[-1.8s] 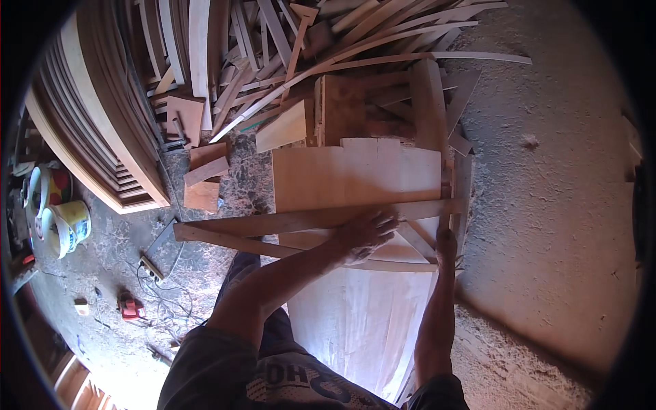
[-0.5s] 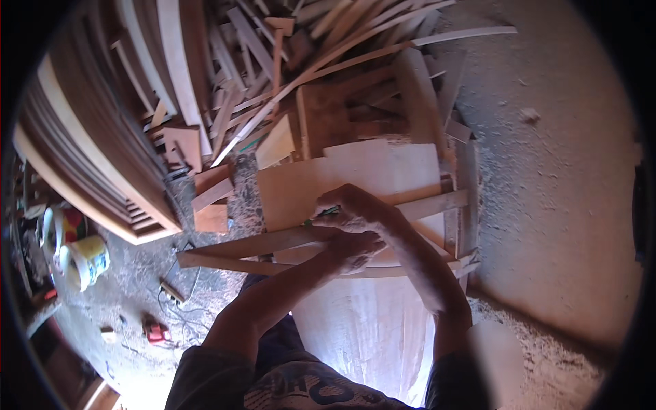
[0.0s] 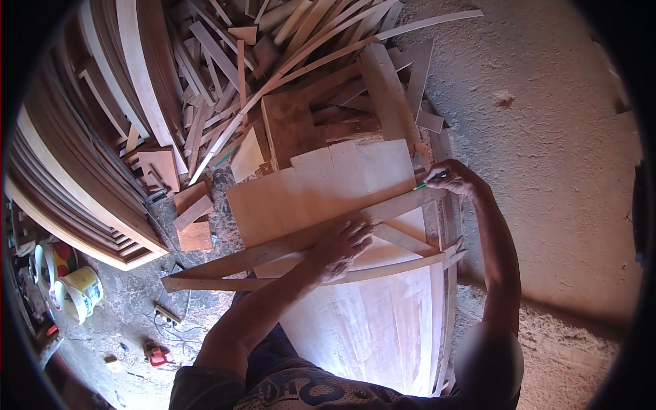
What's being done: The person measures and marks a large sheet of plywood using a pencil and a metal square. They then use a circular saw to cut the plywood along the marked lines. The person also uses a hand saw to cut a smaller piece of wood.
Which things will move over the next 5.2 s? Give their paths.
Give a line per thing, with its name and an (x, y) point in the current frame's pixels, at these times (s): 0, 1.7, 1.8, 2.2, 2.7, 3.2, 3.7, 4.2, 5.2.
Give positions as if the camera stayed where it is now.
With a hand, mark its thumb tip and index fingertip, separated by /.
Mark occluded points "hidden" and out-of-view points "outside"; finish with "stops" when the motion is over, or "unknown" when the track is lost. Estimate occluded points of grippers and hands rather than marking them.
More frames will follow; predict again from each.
triangular wooden square jig: (318, 234) (336, 284) (352, 308) (366, 350) (395, 360) outside outside outside outside
left hand: (355, 253)/(369, 240) (310, 350)/(323, 348) (307, 362)/(326, 359) (351, 381)/(353, 352) outside outside outside outside outside/(377, 409)
right hand: (428, 188)/(426, 182) (388, 346)/(399, 343) (372, 369)/(379, 369) (341, 406)/(340, 403) outside outside outside outside outside

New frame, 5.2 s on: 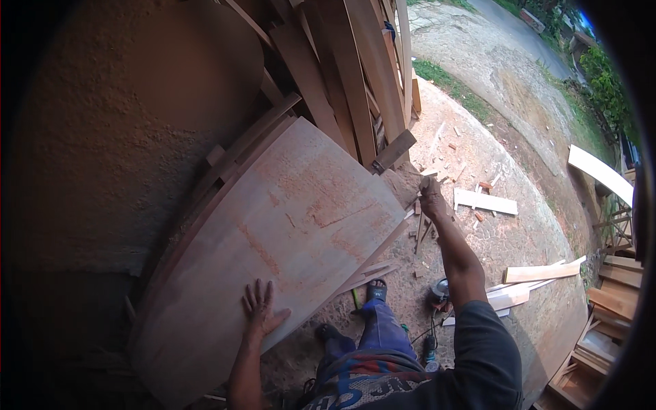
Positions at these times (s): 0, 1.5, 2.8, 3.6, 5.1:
large plywood panel: (261, 251) (242, 293) (248, 269) (239, 297) (256, 264)
left hand: (290, 314)/(269, 283) (222, 382)/(231, 377) (202, 367)/(205, 371) (293, 265)/(288, 242) (296, 268)/(287, 242)
right hand: (422, 192)/(426, 177) (205, 296)/(198, 290) (370, 245)/(372, 240) (383, 332)/(384, 332) (363, 314)/(364, 312)

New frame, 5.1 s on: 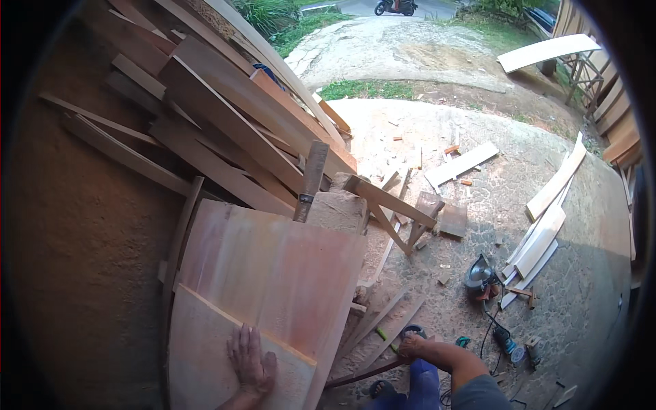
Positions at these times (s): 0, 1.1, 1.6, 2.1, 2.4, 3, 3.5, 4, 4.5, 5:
large plywood panel: (226, 369) outside outside outside outside outside stops
green pencil: hidden hidden hidden hidden hidden hidden hidden outside outside (484, 387)
long wooden batten: (364, 374) (410, 310) (327, 409) outside outside outside stops
left hand: (273, 357)/(250, 333) (334, 343)/(323, 337) (318, 356)/(301, 349) (347, 344)/(329, 341) (312, 357)/(297, 337) (288, 389)/(269, 369) (275, 386)/(261, 368) (265, 388)/(252, 370) (271, 384)/(253, 367) (269, 385)/(248, 367)
right hand: (405, 356)/(406, 353) outside/(469, 399) outside/(371, 404) outside outside/(337, 400) (450, 396)/(452, 386) outside outside outside/(506, 409) (478, 391)/(477, 384)

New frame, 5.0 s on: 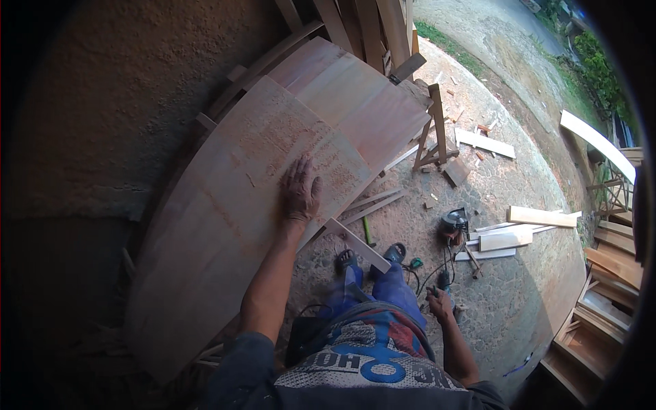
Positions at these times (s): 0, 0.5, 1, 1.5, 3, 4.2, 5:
triangular wooden square jig: (439, 123) (435, 118) (447, 136) (532, 167) (278, 178) (276, 166) (277, 165)
green pencil: (432, 291) hidden hidden hidden (368, 230) (357, 226) (358, 226)
left hand: (318, 178)/(307, 158) (303, 181)/(291, 165) (304, 182)/(291, 167) (427, 197)/(412, 161) (294, 218)/(270, 207) (282, 196)/(263, 184) (283, 195)/(264, 184)
right hand: (427, 290)/(426, 288) (437, 127)/(441, 118) (452, 109)/(458, 105) (524, 115)/(527, 71) (357, 233)/(358, 242) (344, 228)/(346, 242) (344, 228)/(346, 242)

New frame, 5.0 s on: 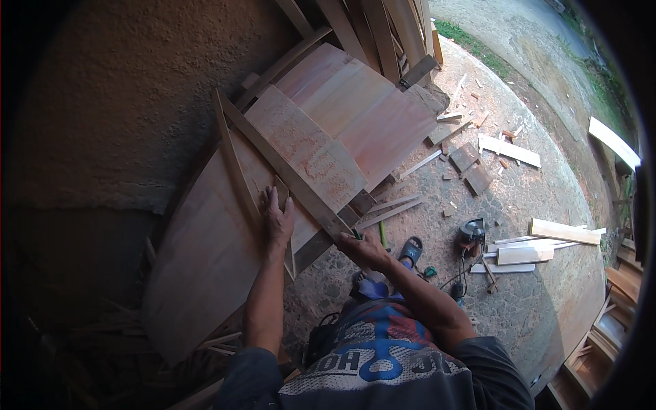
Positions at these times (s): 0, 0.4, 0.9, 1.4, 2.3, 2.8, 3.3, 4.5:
triangular wooden square jig: (285, 170) (285, 171) (284, 171) (283, 172) (283, 171) (271, 186) (236, 166) (280, 178)
green pencil: (356, 234) (356, 235) (356, 235) (357, 236) (387, 150) (399, 109) stops
circular saw: (470, 238) (470, 238) (470, 238) (470, 238) (470, 238) (470, 238) (470, 238) (456, 242)
left hand: (289, 199)/(273, 187) (289, 199)/(273, 187) (290, 199)/(274, 188) (290, 197)/(273, 187) (291, 199)/(274, 185) (274, 206)/(258, 191) (260, 200)/(247, 188) (283, 202)/(266, 184)
right hand: (343, 235)/(345, 248) (343, 236)/(345, 250) (344, 238)/(344, 246) (346, 238)/(348, 244) (394, 112)/(388, 98) (425, 194)/(433, 183) (449, 250)/(451, 250) (467, 248)/(466, 235)

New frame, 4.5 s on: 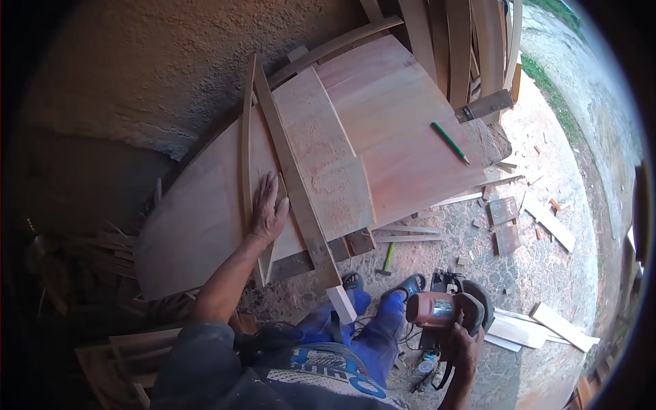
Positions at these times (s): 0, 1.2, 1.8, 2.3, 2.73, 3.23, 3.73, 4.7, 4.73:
triangular wooden square jig: (289, 174) (301, 173) (300, 173) (301, 173) (299, 173) (298, 168) (299, 164) (297, 155) (296, 154)
circular saw: (451, 311) (368, 292) (369, 290) (373, 286) (373, 277) (363, 258) (354, 241) (322, 201) (322, 200)
left hand: (284, 201)/(273, 176) (300, 198)/(286, 174) (299, 199)/(285, 175) (300, 199)/(285, 175) (299, 200)/(284, 176) (300, 200)/(285, 175) (302, 201)/(288, 176) (304, 206)/(292, 178) (303, 206)/(292, 178)
right hand: (456, 327)/(463, 310) (344, 326)/(362, 307) (343, 331)/(356, 310) (348, 332)/(361, 314) (349, 325)/(361, 306) (343, 309)/(353, 287) (334, 289)/(345, 266) (301, 238)/(313, 212) (302, 237)/(314, 212)

